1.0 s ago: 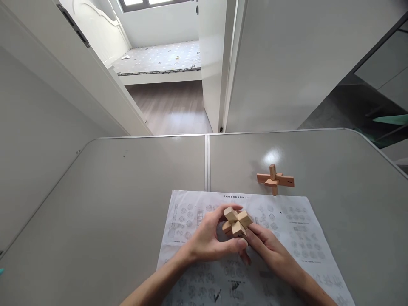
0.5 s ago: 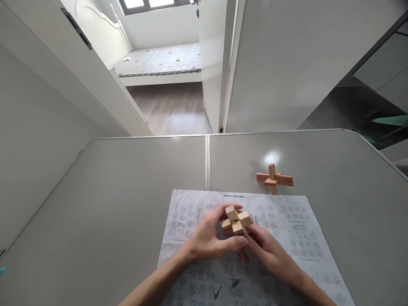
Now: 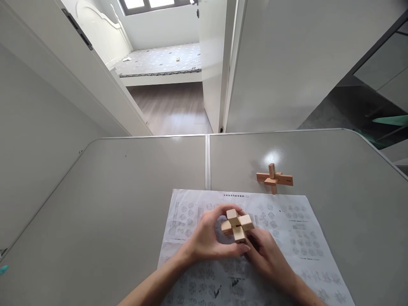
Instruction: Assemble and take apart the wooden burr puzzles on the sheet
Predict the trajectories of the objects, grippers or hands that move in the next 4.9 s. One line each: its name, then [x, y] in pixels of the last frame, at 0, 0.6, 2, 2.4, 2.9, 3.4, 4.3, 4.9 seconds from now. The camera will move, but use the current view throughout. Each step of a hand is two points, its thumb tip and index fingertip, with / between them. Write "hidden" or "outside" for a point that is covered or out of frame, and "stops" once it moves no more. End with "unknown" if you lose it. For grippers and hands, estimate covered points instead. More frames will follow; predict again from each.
light wooden burr puzzle: [237, 224] [237, 222] [238, 226] [237, 228] [236, 227] [239, 233] [240, 230] [239, 230]
left hand: [251, 254]/[243, 215] [250, 248]/[241, 215] [249, 251]/[243, 218] [246, 252]/[242, 221] [240, 251]/[242, 221] [244, 263]/[255, 230] [249, 247]/[247, 215] [247, 249]/[247, 215]
right hand: [239, 234]/[238, 247] [238, 234]/[243, 249] [243, 233]/[245, 255] [241, 237]/[240, 257] [240, 237]/[242, 257] [241, 248]/[253, 270] [243, 231]/[251, 246] [243, 230]/[248, 243]

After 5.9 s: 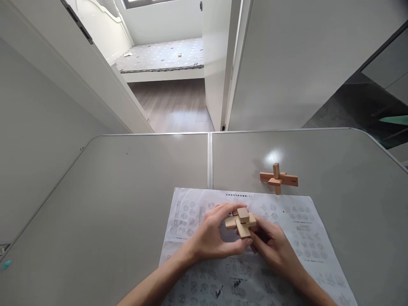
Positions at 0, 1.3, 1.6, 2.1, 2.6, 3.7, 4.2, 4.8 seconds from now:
light wooden burr puzzle: [242, 222] [255, 235] [250, 239] [242, 225] [244, 228] [243, 228] [243, 228] [239, 231]
left hand: [249, 244]/[248, 210] [259, 269]/[254, 212] [261, 277]/[256, 222] [257, 263]/[246, 210] [259, 264]/[247, 214] [258, 265]/[244, 216] [258, 266]/[246, 215] [244, 255]/[239, 208]
right hand: [244, 228]/[240, 233] [269, 248]/[248, 235] [269, 250]/[236, 232] [242, 236]/[242, 238] [244, 234]/[246, 241] [243, 233]/[247, 241] [243, 232]/[249, 242] [234, 237]/[238, 239]

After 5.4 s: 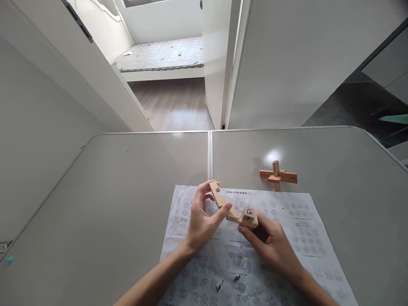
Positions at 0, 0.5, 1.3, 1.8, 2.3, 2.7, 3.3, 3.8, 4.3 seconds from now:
light wooden burr puzzle: [245, 218] [246, 215] [245, 215] [244, 215] [242, 219] [246, 232] [243, 230] hidden hidden
light notched wooden piece: [217, 195] [214, 192] [187, 194] [186, 197] stops
light notched wooden piece: hidden hidden hidden hidden hidden hidden hidden [229, 227] [169, 204]
light notched wooden piece: hidden hidden hidden hidden hidden hidden hidden [227, 207] [202, 200]
left hand: [229, 201]/[219, 184] [225, 199]/[213, 179] [195, 202]/[185, 184] [192, 203]/[183, 185] [218, 227]/[219, 210] [235, 231]/[222, 243] [232, 230]/[215, 240] [226, 231]/[210, 251] [170, 207]/[158, 228]
right hand: [240, 226]/[249, 235] [242, 224]/[242, 226] [241, 225]/[246, 231] [241, 225]/[250, 234] [239, 227]/[249, 236] [249, 249]/[240, 247] [250, 248]/[244, 260] [226, 224]/[242, 234] [204, 209]/[216, 216]

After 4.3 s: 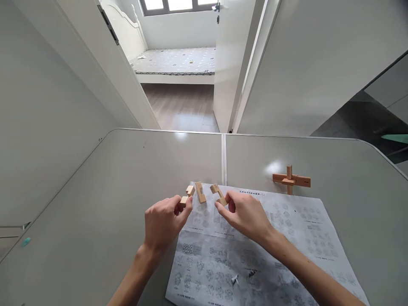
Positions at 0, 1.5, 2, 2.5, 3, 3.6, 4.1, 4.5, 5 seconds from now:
light notched wooden piece: [219, 195] [209, 192] stops
brown wooden cross puzzle: [291, 180] [291, 180] [290, 179] [261, 207] [240, 241] [238, 234] [234, 232] [231, 230] [226, 223]
left hand: [188, 199]/[175, 217] [204, 225]/[192, 240] [221, 237]/[208, 251] [251, 254]/[237, 207] [247, 265]/[237, 210] [248, 262]/[232, 208] [238, 244]/[225, 210] [234, 241]/[220, 207] [240, 242]/[220, 200]
right hand: [219, 204]/[231, 211] [281, 193]/[292, 198] [296, 181]/[299, 187] [285, 213]/[279, 217] [274, 238]/[261, 254] [254, 234]/[247, 235] [229, 262]/[231, 206] [222, 256]/[227, 205] [237, 224]/[230, 221]

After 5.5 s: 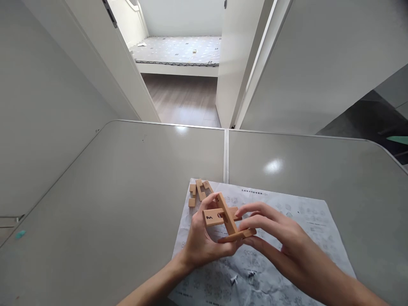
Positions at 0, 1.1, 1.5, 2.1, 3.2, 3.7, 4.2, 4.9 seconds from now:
brown wooden cross puzzle: [225, 216] [215, 219] [211, 218] [216, 224] [220, 226] [222, 227] [220, 224] hidden
brown notched wooden slat: [237, 235] [233, 259] [238, 254] stops
left hand: [241, 240]/[222, 196] [219, 205]/[221, 200] [215, 201]/[219, 200] [223, 209]/[225, 207] [199, 203]/[231, 208] [202, 204]/[231, 211] [205, 202]/[226, 209] [207, 199]/[218, 205]
right hand: [246, 235]/[239, 236] [236, 256]/[234, 268] [239, 241]/[242, 251] [238, 228]/[236, 230] [229, 222]/[228, 231] [232, 220]/[233, 235] [234, 220]/[234, 234] [237, 220]/[236, 234]

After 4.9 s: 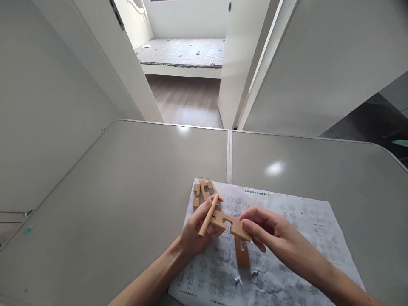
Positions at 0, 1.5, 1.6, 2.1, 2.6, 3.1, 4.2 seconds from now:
brown notched wooden slat: [231, 224] [232, 197] [231, 197] [228, 197] stops
brown slotted wooden slat: [209, 215] [221, 208] [221, 208] [224, 209] [225, 209] [211, 208] [211, 208]
left hand: [212, 197]/[222, 204] [222, 210]/[227, 200] [223, 211]/[226, 201] [225, 212]/[227, 206] [227, 212]/[225, 210] [233, 229]/[236, 233] [236, 231]/[238, 236]
right hand: [241, 218]/[240, 232] [239, 205]/[237, 203] [238, 206]/[236, 202] [237, 209]/[233, 202] [237, 208]/[234, 202] [236, 208]/[234, 202] [238, 203]/[236, 204]

